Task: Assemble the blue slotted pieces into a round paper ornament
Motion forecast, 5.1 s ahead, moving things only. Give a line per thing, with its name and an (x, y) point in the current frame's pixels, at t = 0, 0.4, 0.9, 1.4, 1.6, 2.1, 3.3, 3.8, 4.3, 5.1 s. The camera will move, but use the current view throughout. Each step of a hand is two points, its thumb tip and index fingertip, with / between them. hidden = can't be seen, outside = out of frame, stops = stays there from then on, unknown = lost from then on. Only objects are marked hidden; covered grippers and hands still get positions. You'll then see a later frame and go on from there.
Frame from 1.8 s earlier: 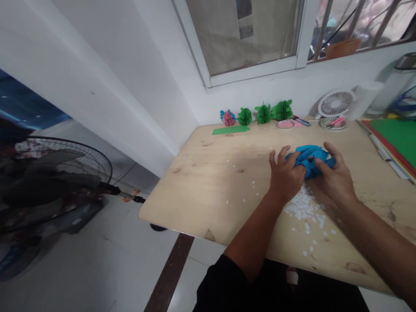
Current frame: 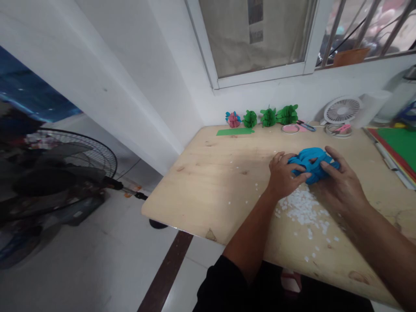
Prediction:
left hand: (309, 176)/(304, 173) (305, 169)/(301, 172) (308, 173)/(296, 171) (307, 169)/(296, 170) (306, 168)/(296, 170) (306, 169)/(297, 171) (300, 166)/(300, 171) (299, 164)/(300, 169) (308, 171)/(302, 170) (306, 173)/(300, 171)
right hand: (317, 162)/(325, 147) (316, 162)/(323, 147) (309, 164)/(319, 148) (311, 165)/(318, 149) (311, 165)/(318, 149) (309, 166)/(318, 150) (309, 169)/(316, 150) (309, 168)/(315, 150) (313, 165)/(320, 150) (314, 164)/(320, 150)

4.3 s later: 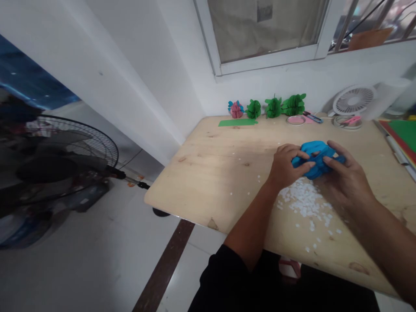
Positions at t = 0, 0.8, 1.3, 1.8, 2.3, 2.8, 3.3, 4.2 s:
blue paper ornament: (317, 159) (316, 161) (314, 161) (313, 162) (313, 161) (314, 161) (314, 161) (308, 163)
left hand: (314, 164)/(308, 162) (312, 166)/(306, 164) (310, 160)/(304, 164) (308, 160)/(303, 164) (306, 158)/(301, 161) (303, 156)/(299, 160) (306, 160)/(300, 163) (303, 157)/(297, 155)
right hand: (320, 158)/(329, 142) (322, 157)/(329, 143) (319, 157)/(325, 143) (316, 160)/(324, 144) (316, 160)/(324, 143) (316, 161)/(324, 143) (316, 161)/(324, 143) (304, 171)/(310, 148)

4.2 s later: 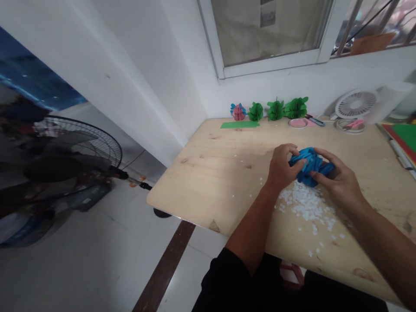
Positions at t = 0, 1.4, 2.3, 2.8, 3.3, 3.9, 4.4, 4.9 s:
blue paper ornament: (311, 166) (315, 167) (326, 160) (319, 162) stops
left hand: (306, 160)/(299, 158) (311, 161)/(312, 164) (318, 167)/(313, 173) (320, 169)/(311, 163) (311, 162)/(307, 161) (305, 160)/(307, 155) (312, 165)/(314, 159) (313, 167)/(311, 161)
right hand: (307, 174)/(312, 151) (310, 168)/(311, 152) (330, 158)/(339, 141) (324, 159)/(330, 143) (324, 161)/(329, 145) (324, 160)/(326, 146) (325, 162)/(328, 146) (321, 163)/(328, 146)

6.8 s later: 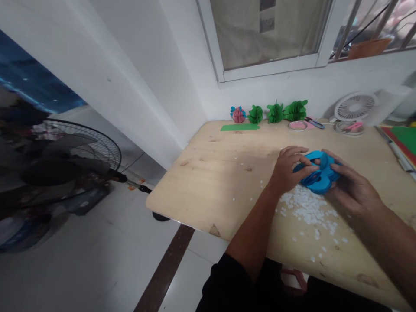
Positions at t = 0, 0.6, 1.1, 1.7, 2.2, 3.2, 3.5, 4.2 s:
left hand: (318, 168)/(312, 168) (313, 168)/(314, 161) (318, 172)/(319, 168) (320, 170)/(313, 162) (318, 168)/(312, 160) (305, 162)/(306, 164) (305, 162)/(307, 164) (315, 166)/(312, 166)
right hand: (327, 163)/(324, 153) (325, 164)/(330, 147) (323, 168)/(332, 146) (321, 167)/(329, 148) (323, 167)/(330, 147) (321, 169)/(326, 150) (322, 169)/(327, 150) (325, 169)/(331, 148)

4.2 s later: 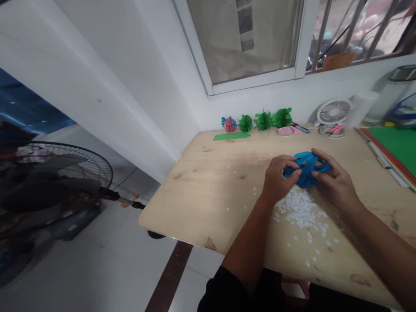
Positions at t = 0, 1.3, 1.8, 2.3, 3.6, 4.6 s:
blue paper ornament: (306, 168) (310, 163) (308, 162) (311, 163) (294, 162) (292, 167)
left hand: (300, 170)/(298, 170) (313, 179)/(310, 161) (311, 176)/(309, 165) (307, 174)/(305, 171) (282, 161)/(279, 159) (286, 161)/(282, 162)
right hand: (309, 172)/(313, 151) (315, 168)/(318, 148) (308, 172)/(313, 148) (298, 181)/(306, 152) (305, 167)/(309, 153) (299, 170)/(301, 167)

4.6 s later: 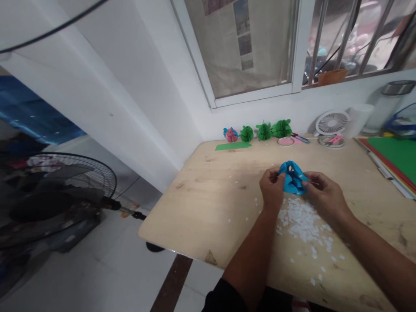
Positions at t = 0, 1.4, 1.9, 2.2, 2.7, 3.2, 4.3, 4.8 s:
blue paper ornament: (293, 178) (296, 185) (297, 185) (298, 185) (299, 184) (300, 184) (297, 186) (298, 189)
left hand: (287, 171)/(282, 172) (287, 172)/(282, 174) (287, 172)/(281, 175) (287, 174)/(281, 174) (288, 174)/(285, 173) (288, 171)/(290, 171) (299, 177)/(293, 176) (299, 177)/(294, 177)
right hand: (299, 181)/(302, 177) (303, 182)/(303, 183) (305, 182)/(304, 184) (307, 181)/(302, 182) (307, 179)/(299, 179) (308, 179)/(299, 177) (305, 182)/(302, 177) (304, 183)/(302, 179)

